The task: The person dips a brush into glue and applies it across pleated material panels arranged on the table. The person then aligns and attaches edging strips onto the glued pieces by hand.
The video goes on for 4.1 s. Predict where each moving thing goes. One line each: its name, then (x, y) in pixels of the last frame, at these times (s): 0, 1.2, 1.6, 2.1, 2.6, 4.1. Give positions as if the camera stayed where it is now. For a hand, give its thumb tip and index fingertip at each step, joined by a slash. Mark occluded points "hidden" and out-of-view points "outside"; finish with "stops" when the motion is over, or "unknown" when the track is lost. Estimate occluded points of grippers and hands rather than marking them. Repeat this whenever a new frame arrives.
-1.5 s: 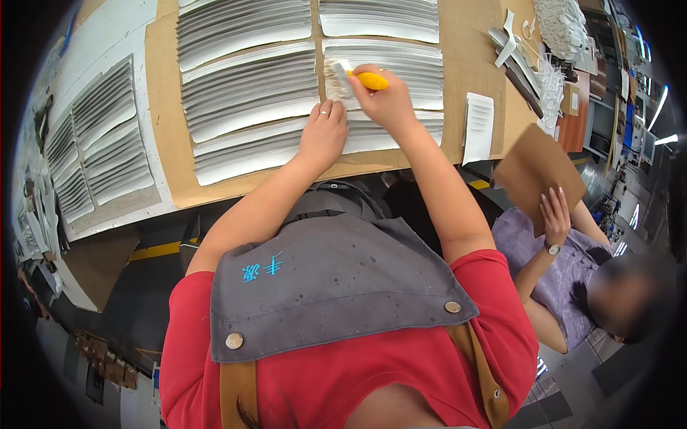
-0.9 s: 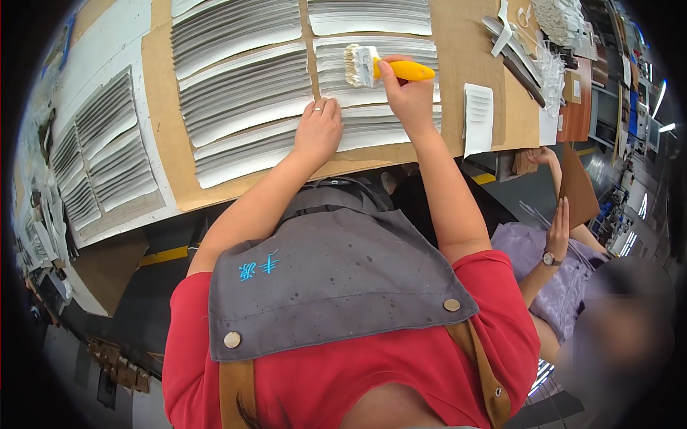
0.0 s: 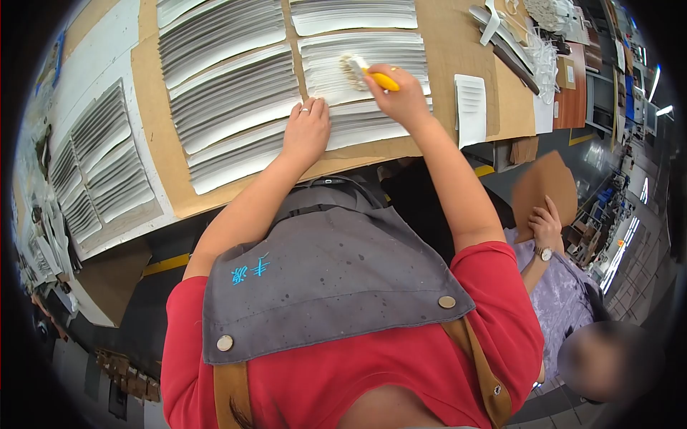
yellow-handled glue brush: (367, 74) (338, 75) (440, 54) (403, 32) (393, 24) (460, 3)
left hand: (327, 124)/(324, 103) (322, 112)/(322, 95) (318, 106)/(320, 94) (316, 104)/(316, 93) (313, 106)/(312, 93) (304, 105)/(301, 99)
right hand: (367, 77)/(372, 71) (344, 81)/(346, 71) (440, 51)/(442, 50) (400, 27)/(405, 34) (392, 21)/(395, 22) outside

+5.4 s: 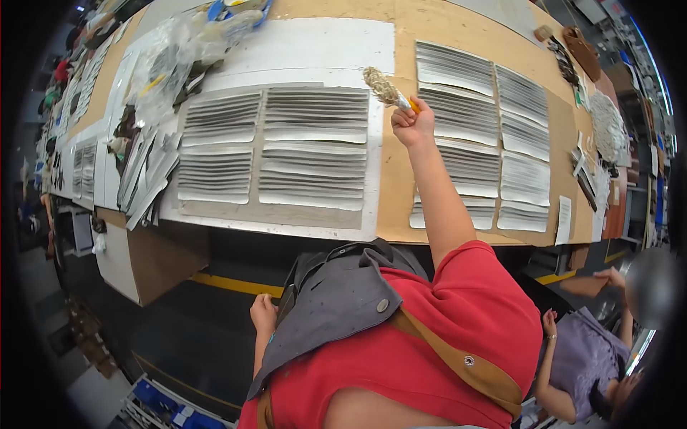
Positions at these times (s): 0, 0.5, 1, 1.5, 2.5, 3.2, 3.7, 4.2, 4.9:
yellow-handled glue brush: (397, 98) (331, 86) (265, 53) outside outside stops
left hand: (267, 293)/(269, 297) (212, 276)/(214, 286) (183, 239)/(183, 231) (184, 252)/(183, 250) (186, 279)/(188, 277) (157, 258)/(157, 258) (161, 244)/(162, 244) (139, 247)/(135, 245) (173, 269)/(174, 271)
right hand: (415, 98)/(413, 107) (350, 89)/(345, 100) (285, 50)/(280, 55) outside (324, 18)/(333, 17) (423, 246)/(422, 244) (411, 302)/(415, 296) (429, 291)/(429, 289) (430, 287)/(429, 284)

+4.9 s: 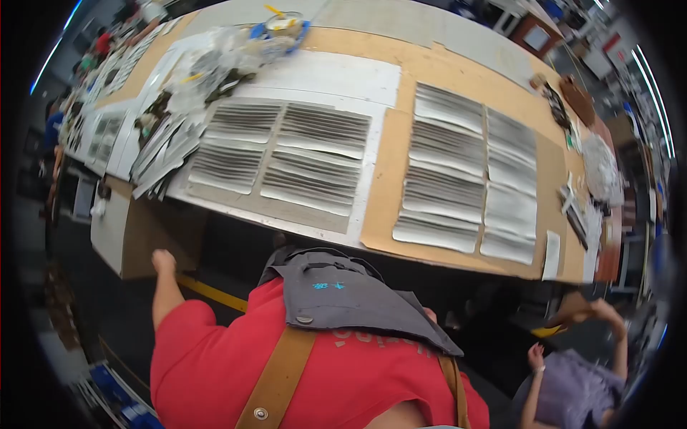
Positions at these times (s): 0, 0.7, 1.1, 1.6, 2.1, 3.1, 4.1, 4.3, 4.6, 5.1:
cardboard sheet with rows of overlapping strips: (485, 180) (485, 180) (485, 180) (485, 180) (485, 180) (484, 181) (486, 179) (466, 178) (450, 173) (492, 180)
small shingled stack of white pieces: (552, 255) (552, 255) (552, 255) (552, 255) (552, 255) (552, 255) (552, 255) (552, 255) (543, 258) (537, 257)
left hand: (161, 248)/(161, 252) (168, 88)/(166, 84) (271, 106)/(272, 99) (388, 177)/(382, 171) (390, 175)/(388, 178) (405, 161)/(405, 165) (404, 153)/(405, 153) (400, 152)/(399, 152) (388, 146)/(382, 145) (494, 213)/(492, 209)
right hand: (416, 310)/(416, 307) (399, 304)/(399, 302) (412, 312)/(412, 310) (464, 323)/(463, 320) (500, 281)/(502, 276) (492, 272)/(498, 264) (499, 272)/(504, 262) (536, 268)/(540, 263) (551, 265)/(556, 264) (546, 258)/(548, 257)

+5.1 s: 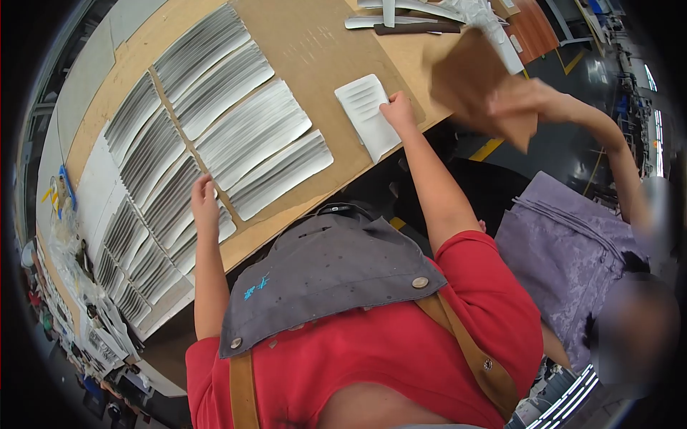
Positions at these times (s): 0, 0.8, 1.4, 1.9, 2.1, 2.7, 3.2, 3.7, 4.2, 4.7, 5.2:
small shingled stack of white pieces: (368, 116) (369, 118) (367, 117) (367, 117) (364, 116) (430, 82) (468, 71) (491, 78) (509, 85) (530, 85) (535, 90)
left hand: (209, 183)/(210, 175) (341, 111)/(345, 100) (338, 77)/(353, 69) (356, 76)/(367, 71) (346, 74)/(367, 70) (347, 71)/(366, 70) (356, 67)/(354, 64) (478, 84)/(470, 77) (495, 98)/(488, 87) (486, 105)/(481, 90) (414, 181)/(416, 165)
right hand: (383, 107)/(390, 100) (379, 107)/(385, 103) (375, 103)/(381, 101) (374, 102)/(373, 96) (373, 103)/(370, 96) (446, 80)/(443, 73) (480, 69)/(478, 64) (501, 78)/(500, 74) (519, 85)/(521, 78) (532, 109)/(533, 101) (460, 142)/(458, 134)

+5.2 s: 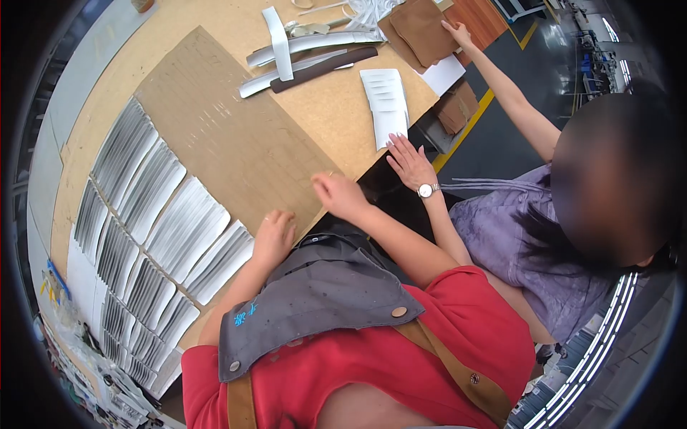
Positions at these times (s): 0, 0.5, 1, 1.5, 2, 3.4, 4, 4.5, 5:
small shingled stack of white pieces: (385, 106) (386, 102) (367, 95) stops
long white edging strip: (279, 43) (279, 43) (279, 43) (279, 43) (254, 44) (149, 79) (152, 77) stops
left hand: (293, 229)/(291, 216) (291, 249)/(293, 239) (286, 246)/(286, 236) (282, 227)/(279, 216) (253, 217)/(253, 210) (128, 103)/(118, 99) (148, 96)/(135, 95) stops
right hand: (321, 185)/(320, 177) (358, 145)/(367, 127) (303, 212)/(302, 203) (285, 109)/(276, 91) (252, 65)/(265, 57) (175, 49)/(180, 46) (175, 48)/(181, 46) (175, 49)/(178, 40) (182, 43)/(184, 34)

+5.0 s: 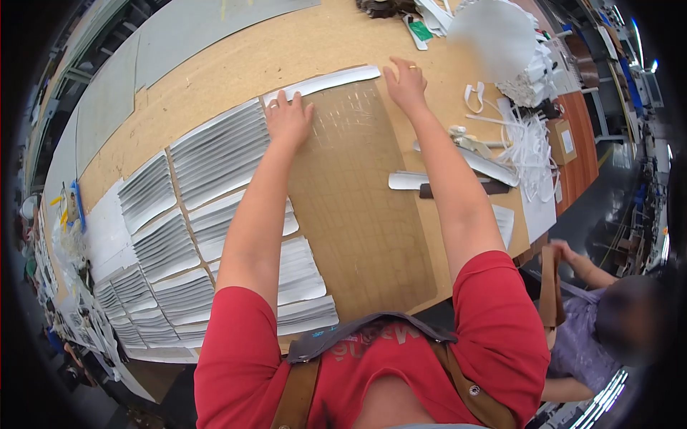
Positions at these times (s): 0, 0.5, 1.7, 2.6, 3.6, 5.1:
long white edging strip: (480, 163) (465, 154) (325, 96) (324, 87) stops
left hand: (310, 106)/(294, 92) (359, 165)/(354, 148) (270, 114)/(265, 110) (274, 108)/(274, 107) (295, 118)/(283, 103) (310, 118)/(298, 98)
right hand: (385, 76)/(389, 64) (451, 150)/(451, 146) (379, 87)/(381, 84) (371, 74)/(377, 71) (314, 108)/(309, 92) (359, 99)/(356, 82)

